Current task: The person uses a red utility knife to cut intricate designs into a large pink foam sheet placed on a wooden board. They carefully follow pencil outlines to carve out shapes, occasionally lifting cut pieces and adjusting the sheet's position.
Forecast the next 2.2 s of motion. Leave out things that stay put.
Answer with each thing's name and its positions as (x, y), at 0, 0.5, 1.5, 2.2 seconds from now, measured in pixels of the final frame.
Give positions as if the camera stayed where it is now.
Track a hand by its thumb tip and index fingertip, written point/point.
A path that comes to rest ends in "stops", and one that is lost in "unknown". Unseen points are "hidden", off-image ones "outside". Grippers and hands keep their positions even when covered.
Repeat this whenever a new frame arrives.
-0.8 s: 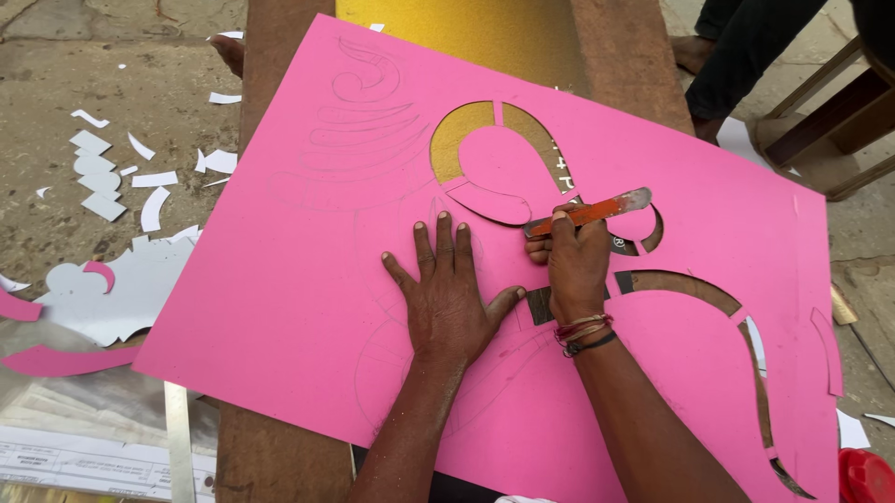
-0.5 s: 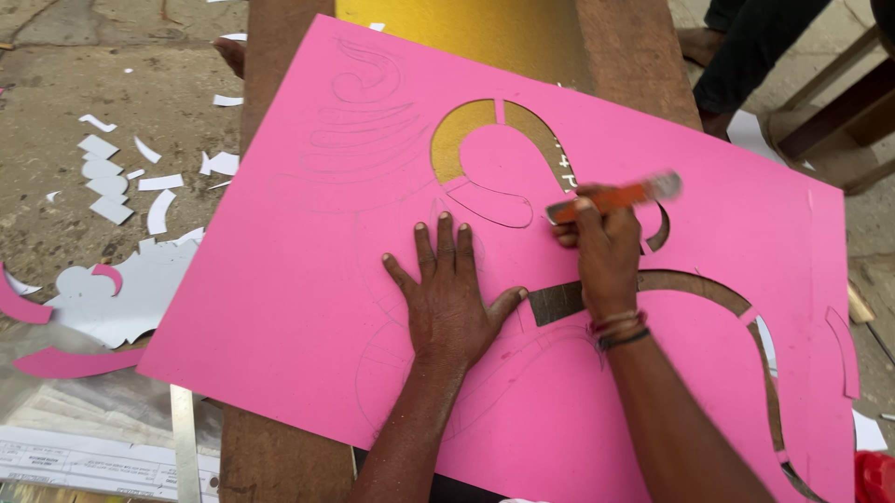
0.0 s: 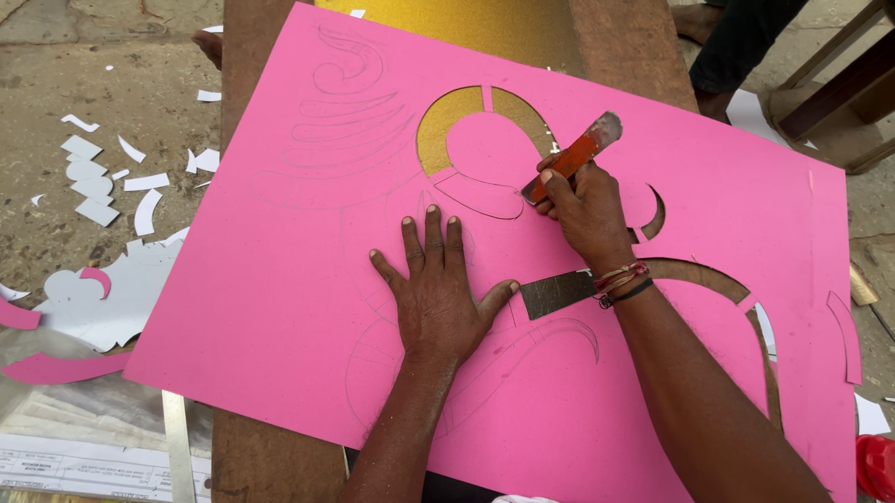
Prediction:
red utility knife: (573, 156) (547, 151) (579, 171) (570, 189)
left hand: (517, 284)/(446, 219) (520, 282)/(444, 218) (506, 249)/(446, 193) (484, 228)/(449, 178)
right hand: (547, 168)/(540, 168) (531, 167)/(530, 175) (549, 177)/(540, 192) (545, 197)/(536, 210)

